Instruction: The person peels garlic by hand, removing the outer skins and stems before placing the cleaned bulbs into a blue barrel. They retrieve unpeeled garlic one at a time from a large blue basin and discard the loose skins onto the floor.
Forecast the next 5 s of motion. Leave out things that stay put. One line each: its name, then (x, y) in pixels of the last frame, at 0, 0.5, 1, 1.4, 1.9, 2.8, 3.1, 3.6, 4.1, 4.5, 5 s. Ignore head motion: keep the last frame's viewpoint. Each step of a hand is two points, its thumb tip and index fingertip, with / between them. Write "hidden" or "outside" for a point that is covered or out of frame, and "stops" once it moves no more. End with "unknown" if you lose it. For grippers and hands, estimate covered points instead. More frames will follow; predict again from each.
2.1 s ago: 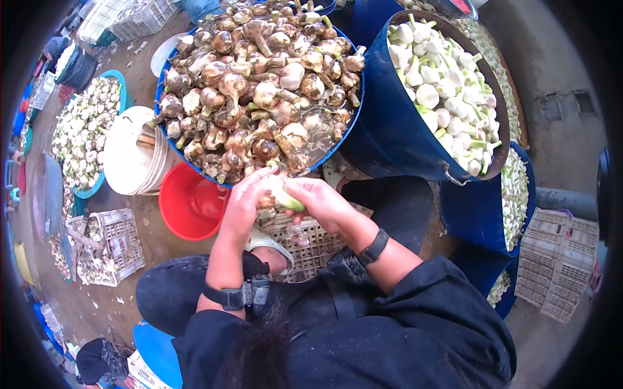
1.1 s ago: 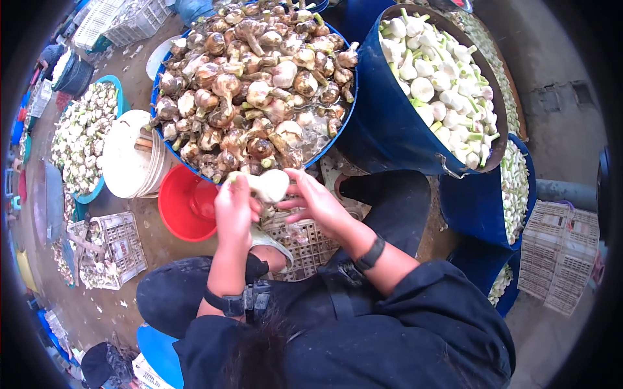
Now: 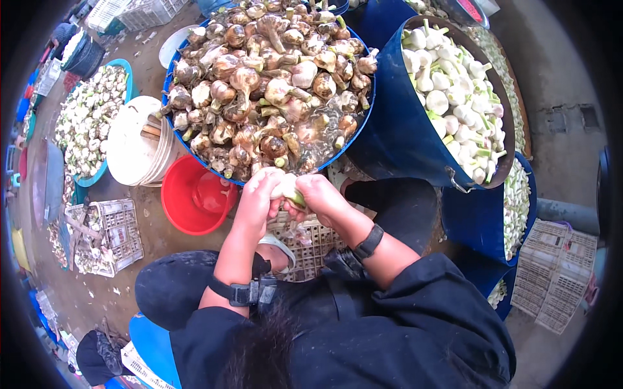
garlic bulb: (284, 187) (273, 177) (195, 193) (215, 200) hidden hidden hidden hidden hidden hidden hidden
garlic bulb: hidden hidden (307, 137) (301, 143) (274, 187) (233, 177) (317, 161) hidden hidden hidden hidden
garlic bulb: (347, 124) (347, 124) (347, 124) (347, 124) (347, 124) (347, 124) (347, 124) (343, 116) (270, 187) (285, 196) (241, 166)
left hand: (276, 174)/(282, 174) (266, 177)/(266, 163) (188, 192)/(209, 198) (263, 166)/(270, 166) (264, 174)/(272, 164) (206, 163)/(221, 165) (229, 167)/(253, 162) (280, 169)/(270, 159) (269, 165)/(275, 165) (292, 199)/(292, 175) (224, 169)/(234, 168)
right hand: (293, 184)/(285, 194) (312, 177)/(301, 177) (314, 160)/(313, 147) (311, 147)/(317, 149) (289, 182)/(283, 194) (307, 216)/(304, 206) (335, 134)/(298, 148) (333, 127)/(335, 122) (285, 199)/(292, 202) (300, 176)/(293, 182) (397, 173)/(374, 162)

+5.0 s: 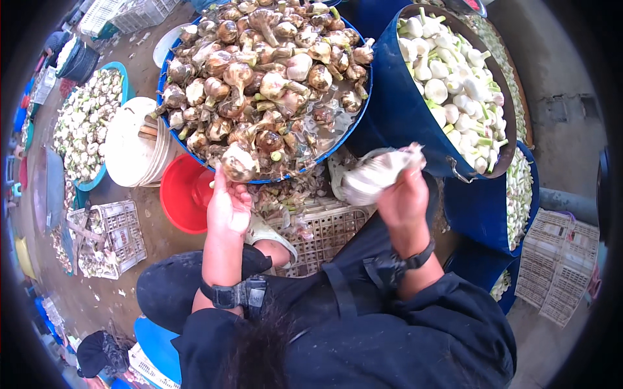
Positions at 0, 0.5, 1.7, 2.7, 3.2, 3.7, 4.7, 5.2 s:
garlic bulb: (238, 162) (267, 178) hidden hidden hidden hidden hidden hidden
garlic bulb: hidden hidden (264, 168) (271, 170) (233, 182) (482, 69) hidden hidden
garlic bulb: hidden hidden hidden hidden hidden (317, 136) (254, 180) (265, 169)
left hand: (221, 165)/(232, 164) (269, 183)/(258, 187) (254, 154)/(267, 152) (257, 173)/(258, 157) (214, 169)/(227, 168) (282, 171)/(268, 159) (243, 162)/(263, 162) (260, 175)/(263, 169)
right hand: (396, 164)/(373, 153) (287, 181)/(291, 182) (286, 169)/(292, 172) (305, 173)/(290, 174) (320, 177)/(319, 161) (318, 142)/(318, 128) (273, 178)/(270, 183) (287, 167)/(275, 167)

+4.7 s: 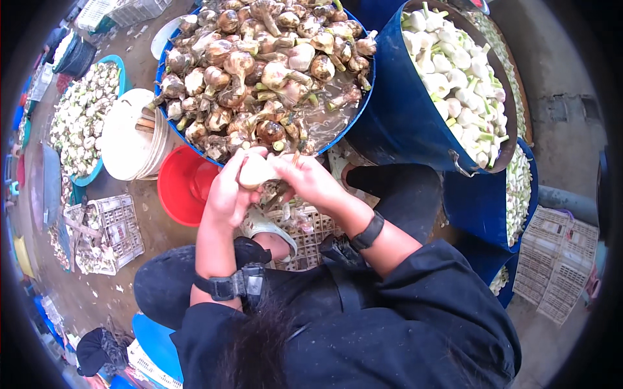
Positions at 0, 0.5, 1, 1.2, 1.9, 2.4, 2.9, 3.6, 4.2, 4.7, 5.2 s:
garlic bulb: (255, 170) (267, 159) (228, 172) (219, 178) (261, 183) (446, 73) hidden hidden hidden hidden hidden
garlic bulb: hidden hidden hidden hidden hidden hidden (271, 148) (273, 182) (244, 168) (231, 164) (480, 48)
left hand: (244, 152)/(265, 153) (261, 165)/(265, 158) (207, 162)/(221, 157) (203, 163)/(217, 157) (234, 159)/(239, 164) (272, 167)/(250, 145) (257, 149)/(260, 143) (277, 178)/(273, 153) (223, 157)/(237, 157) (210, 155)/(216, 167) (276, 154)/(265, 145)
right hand: (274, 168)/(271, 174) (290, 157)/(278, 157) (400, 127)/(388, 122) (365, 138)/(350, 134) (280, 168)/(271, 168) (401, 76)/(363, 67) (276, 144)/(279, 137) (284, 167)/(279, 171) (397, 145)/(389, 130) (282, 197)/(277, 170) (346, 72)/(339, 79)

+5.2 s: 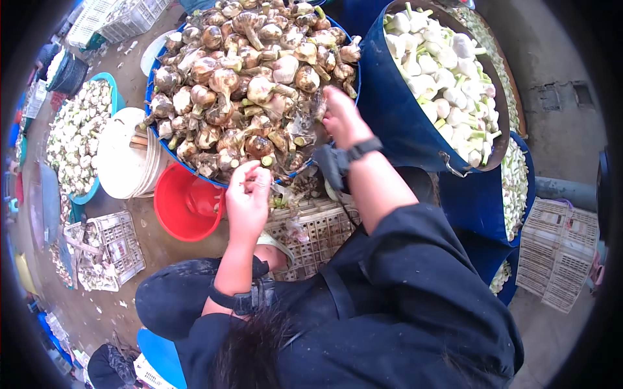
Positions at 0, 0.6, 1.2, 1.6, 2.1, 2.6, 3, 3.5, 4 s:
garlic bulb: (320, 107) (254, 189) (265, 198) (278, 194) (217, 183) (401, 82) hidden hidden hidden
garlic bulb: hidden hidden (334, 117) (334, 117) (334, 117) (334, 117) (284, 129) (248, 194) (262, 197)
left hand: (263, 171)/(254, 163) (254, 173)/(256, 164) (261, 185)/(273, 169) (277, 201)/(274, 166) (198, 178)/(213, 171) (220, 170)/(234, 164) (247, 168)/(238, 157) (251, 179)/(253, 173) (267, 185)/(262, 169)
right hand: (330, 83)/(325, 90) (273, 208)/(279, 203) (274, 198)/(271, 208) (287, 174)/(280, 182) (385, 155)/(362, 135) (412, 86)/(370, 68) (283, 108)/(290, 95) (267, 206)/(275, 201) (277, 182)/(277, 180)

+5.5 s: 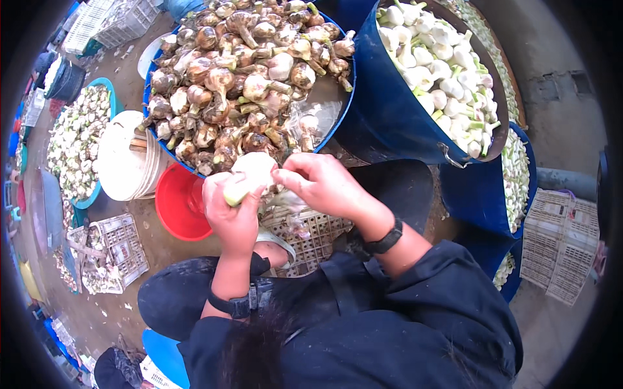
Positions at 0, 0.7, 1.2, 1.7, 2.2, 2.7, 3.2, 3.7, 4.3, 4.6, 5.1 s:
garlic bulb: (254, 171) (246, 171) (223, 179) (227, 185) (297, 148) hidden hidden hidden hidden hidden hidden
garlic bulb: (309, 124) (309, 124) (309, 124) (309, 124) (298, 125) (290, 127) (240, 179) (265, 182) (222, 172) (261, 185) (464, 46)
left hand: (255, 182)/(239, 176) (242, 179)/(232, 181) (200, 174)/(209, 184) (205, 177)/(217, 185) (226, 175)/(233, 166) (259, 165)/(247, 155) (247, 168)/(240, 158) (269, 186)/(264, 160) (202, 173)/(216, 168) (221, 165)/(229, 167) (242, 160)/(249, 156)
right hand: (280, 177)/(288, 177) (267, 154)/(276, 171) (273, 190)/(290, 192) (288, 180)/(294, 183) (339, 115)/(295, 127) (294, 136)/(295, 112) (261, 191)/(269, 194) (276, 174)/(271, 173) (348, 153)/(326, 145) (281, 173)/(275, 162) (295, 108)/(290, 115)

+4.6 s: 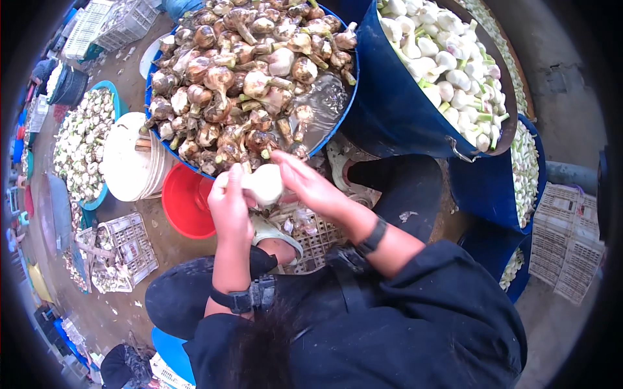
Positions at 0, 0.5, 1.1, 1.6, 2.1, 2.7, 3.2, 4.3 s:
garlic bulb: (265, 184) (469, 35) hidden hidden hidden hidden hidden hidden
garlic bulb: hidden (295, 121) (247, 180) (241, 178) (244, 180) (261, 193) (273, 189) (260, 188)
left hand: (224, 165)/(233, 166) (244, 158)/(252, 154) (241, 165)/(249, 161) (228, 168)/(245, 161) (228, 168)/(248, 163) (257, 173)/(264, 172) (263, 176)/(269, 164) (234, 172)/(244, 170)
right hand: (283, 171)/(279, 159) (298, 103)/(294, 111) (258, 184)/(262, 194) (261, 183)/(263, 186) (260, 183)/(265, 189) (273, 193)/(279, 190) (282, 182)/(280, 193) (273, 171)/(270, 163)

